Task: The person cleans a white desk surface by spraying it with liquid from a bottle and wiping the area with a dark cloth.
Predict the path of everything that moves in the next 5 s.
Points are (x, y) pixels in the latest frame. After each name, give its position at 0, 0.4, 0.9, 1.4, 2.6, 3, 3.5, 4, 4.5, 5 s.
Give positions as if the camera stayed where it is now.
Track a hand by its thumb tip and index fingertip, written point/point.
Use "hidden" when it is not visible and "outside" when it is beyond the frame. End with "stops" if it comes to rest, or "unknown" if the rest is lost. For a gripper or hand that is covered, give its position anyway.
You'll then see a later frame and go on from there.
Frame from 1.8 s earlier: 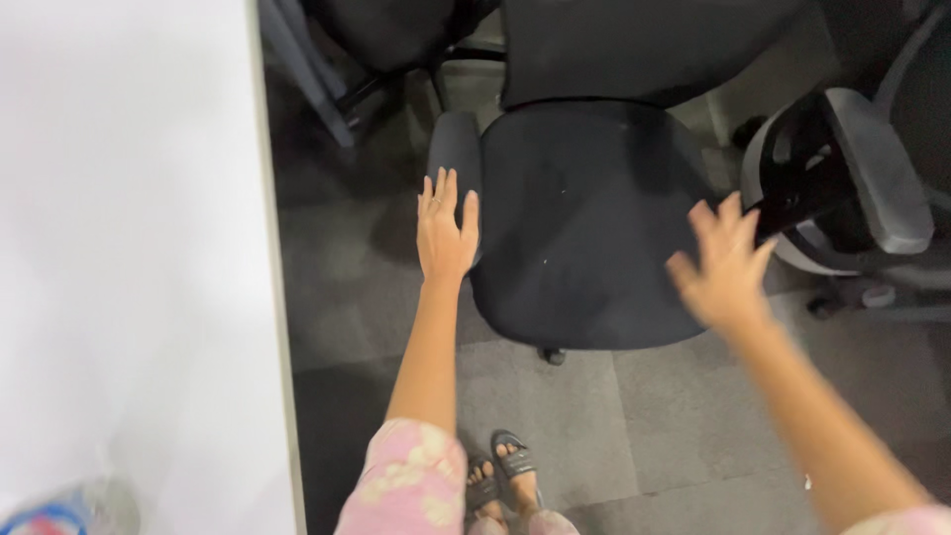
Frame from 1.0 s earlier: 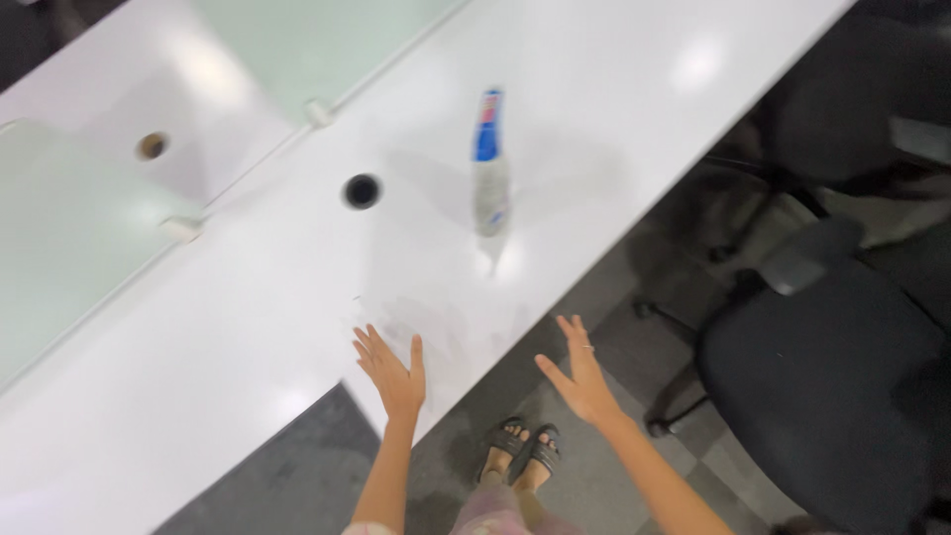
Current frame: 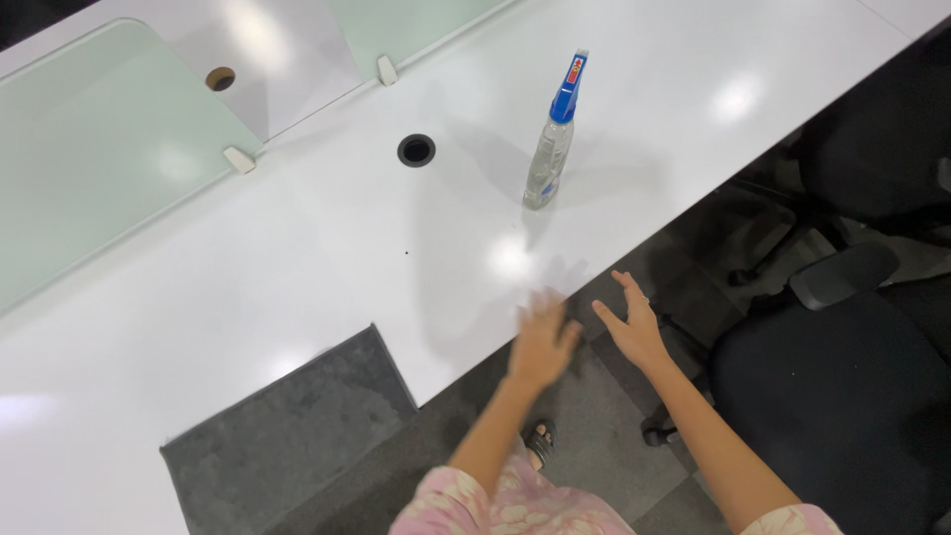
clear spray bottle with blue trigger: (554, 144) (554, 144) (554, 144) (554, 144) (554, 144) (554, 144) (497, 218) (501, 213) (463, 243) (435, 222)
dark grey cloth: (294, 449) (294, 449) (294, 449) (294, 449) (294, 449) (294, 449) (294, 449) (307, 446) (316, 450) (319, 422)
left hand: (576, 326)/(559, 296) (423, 265)/(393, 247) (473, 264)/(437, 244) (501, 234)/(485, 206) (453, 189)/(426, 161) (440, 205)/(415, 177) (389, 311)/(353, 296) (371, 356)/(340, 356) (364, 365)/(336, 349) (356, 305)/(289, 305)
right hand: (596, 305)/(616, 272) (536, 294)/(556, 252) (514, 258)/(523, 227) (520, 213)/(534, 184) (575, 217)/(632, 208) (518, 183)/(546, 111) (513, 243)/(504, 227) (493, 224)/(499, 174) (470, 261)/(433, 212) (464, 244)/(433, 182)

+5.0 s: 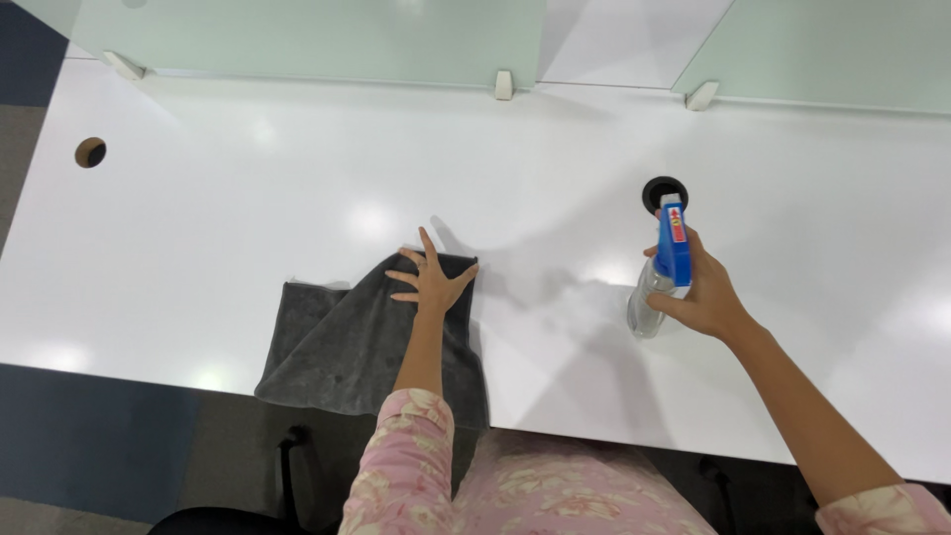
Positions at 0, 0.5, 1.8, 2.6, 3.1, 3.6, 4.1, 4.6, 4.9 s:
clear spray bottle with blue trigger: (660, 273) (629, 247) (632, 291) (684, 381) (688, 419) (729, 369) (711, 328) (691, 305) (688, 299)
dark grey cloth: (377, 345) (365, 326) (358, 335) (396, 341) (264, 328) stops
left hand: (478, 269)/(420, 230) (483, 262)/(425, 227) (477, 268)/(416, 229) (505, 284)/(481, 253) (494, 277)/(474, 248) (597, 284)/(587, 251) (564, 264)/(563, 254) (543, 224)/(538, 225) (524, 159)/(527, 157)
right hand: (652, 300)/(662, 220) (600, 224)/(623, 204) (586, 259)/(582, 242) (634, 348)/(625, 331) (632, 384)/(627, 373) (697, 342)/(688, 315) (683, 305)/(679, 278) (666, 281)/(663, 255) (664, 275)/(662, 248)

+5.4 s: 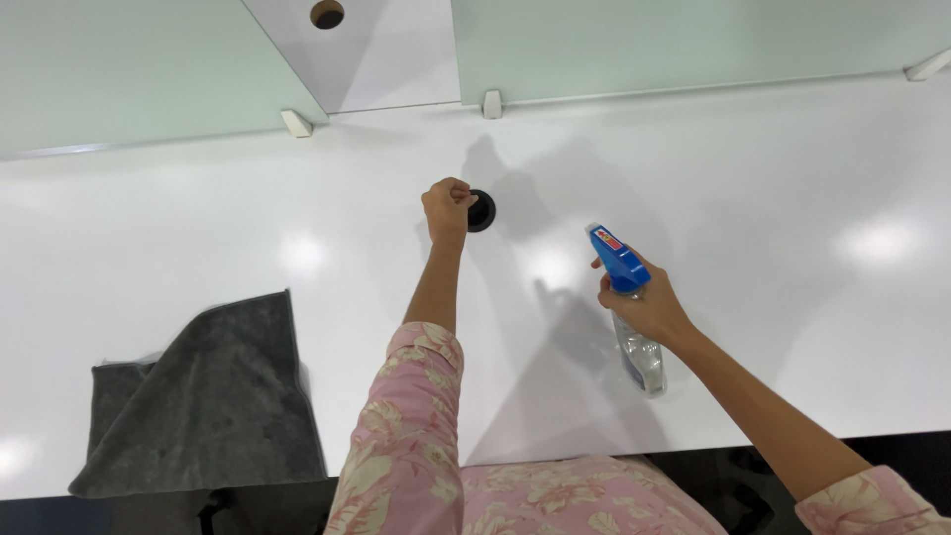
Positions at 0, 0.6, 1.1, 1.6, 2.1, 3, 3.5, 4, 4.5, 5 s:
clear spray bottle with blue trigger: (633, 315) (593, 264) (629, 370) (678, 382) (778, 303) (839, 296) (829, 313) stops
dark grey cloth: (205, 404) (205, 404) (205, 404) (205, 404) (205, 404) (205, 404) (205, 404) (205, 404) (307, 439) (297, 444)
left hand: (470, 199)/(468, 191) (433, 282)/(430, 271) (408, 322)/(410, 307) (409, 317)/(408, 302) (407, 266)/(402, 246) (422, 276)/(419, 258) (374, 291)/(366, 275) (243, 388)/(235, 375) (247, 400)/(218, 397) (231, 397)/(221, 407)
right hand: (600, 294)/(596, 268) (543, 220)/(549, 212) (564, 345)/(559, 336) (616, 348)/(612, 338) (753, 261)/(763, 228) (816, 266)/(895, 236) (789, 292)/(861, 322) (468, 334)/(476, 323) (395, 367)/(406, 323) (400, 375)/(393, 365)

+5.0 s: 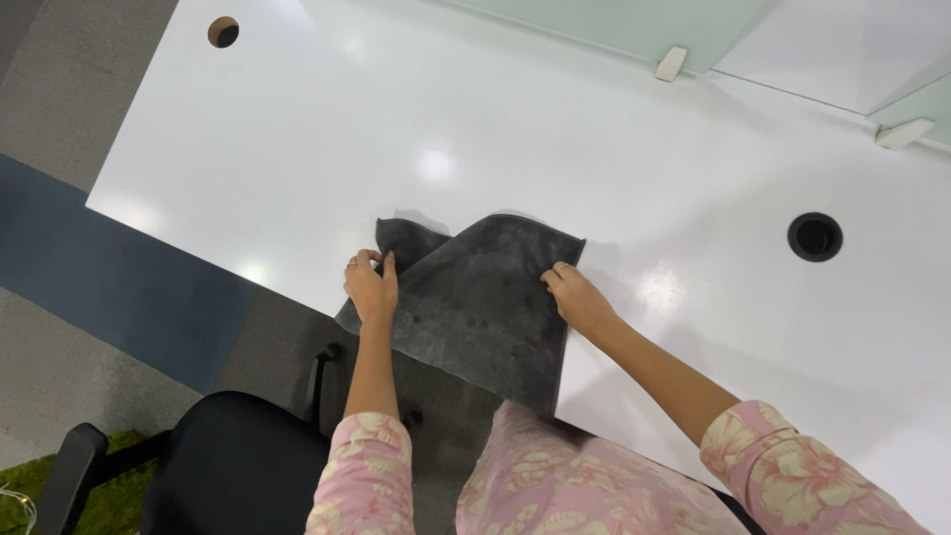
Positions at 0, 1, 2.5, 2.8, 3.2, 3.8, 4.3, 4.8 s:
dark grey cloth: (473, 309) (840, 238) (827, 98) (826, 105) (780, 84) (750, 67) (734, 67) (759, 127)
left hand: (391, 256)/(379, 262) (692, 156)/(697, 124) (548, 110)/(542, 82) (551, 110)/(542, 82) (541, 107)/(533, 81) (552, 108)/(544, 83) (544, 106)/(536, 80) (534, 101)/(524, 75)
right hand: (550, 289)/(545, 278) outside (722, 91)/(745, 62) (746, 86)/(778, 60) (628, 174)/(638, 141) (609, 108)/(620, 71) (612, 89)/(627, 55) (731, 92)/(771, 61)

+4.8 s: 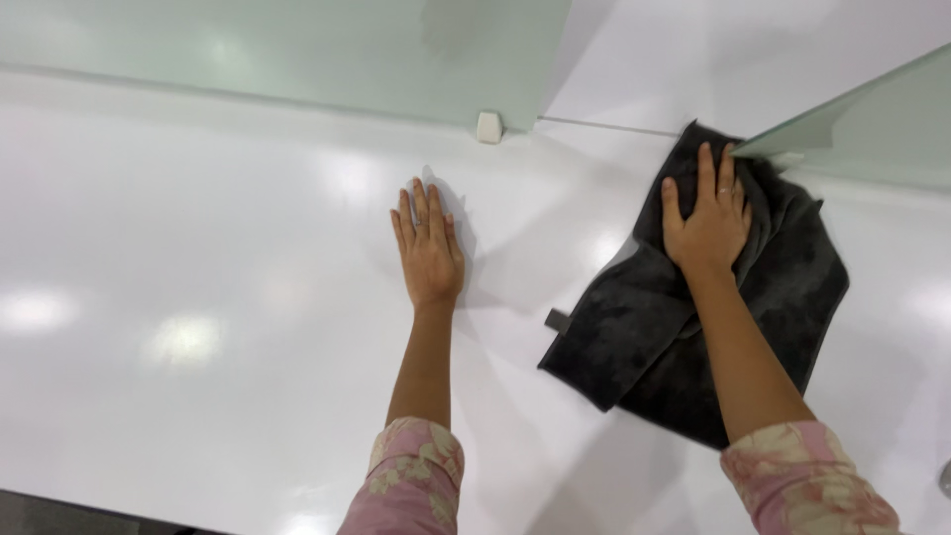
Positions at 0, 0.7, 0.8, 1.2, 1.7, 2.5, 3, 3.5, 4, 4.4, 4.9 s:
dark grey cloth: (706, 294) (672, 337) (660, 362) (680, 356) (676, 335) (677, 365) (752, 377) (746, 349) (747, 294) (747, 294) (745, 309)
left hand: (446, 217)/(431, 186) (444, 219)/(427, 189) (444, 216)/(426, 186) (457, 220)/(439, 190) (461, 217)/(441, 184) (444, 280)/(439, 249) (454, 309)/(444, 278) (442, 266)/(422, 236) (446, 260)/(426, 232) stops
right hand: (667, 184)/(706, 145) (547, 341)/(560, 299) (540, 374)/(552, 331) (582, 312)/(604, 268) (561, 270)/(582, 229) (581, 373)/(596, 334) (699, 355)/(722, 321) (697, 264)/(692, 234) (693, 191)/(711, 154) (688, 205)/(706, 166) (686, 225)/(695, 192)

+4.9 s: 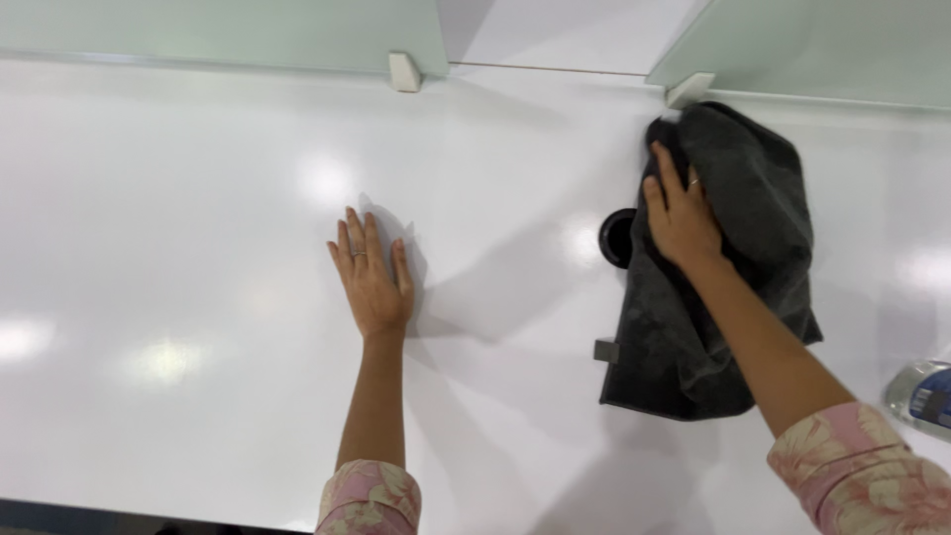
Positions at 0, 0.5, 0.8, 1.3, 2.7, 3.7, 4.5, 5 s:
dark grey cloth: (716, 265) (716, 252) (720, 272) (697, 364) (672, 344) (695, 325) (585, 319) (654, 319)
left hand: (396, 240)/(367, 212) (400, 245)/(366, 217) (400, 246)/(363, 218) (397, 248)/(361, 221) (397, 253)/(380, 214) (382, 279)/(357, 243) stops
right hand: (648, 180)/(657, 144) (652, 148)/(666, 114) (665, 213)/(670, 175) (611, 367)/(629, 320) (598, 305)/(625, 260) (603, 351)/(617, 302) (402, 362)/(405, 308) (576, 283)/(606, 240)

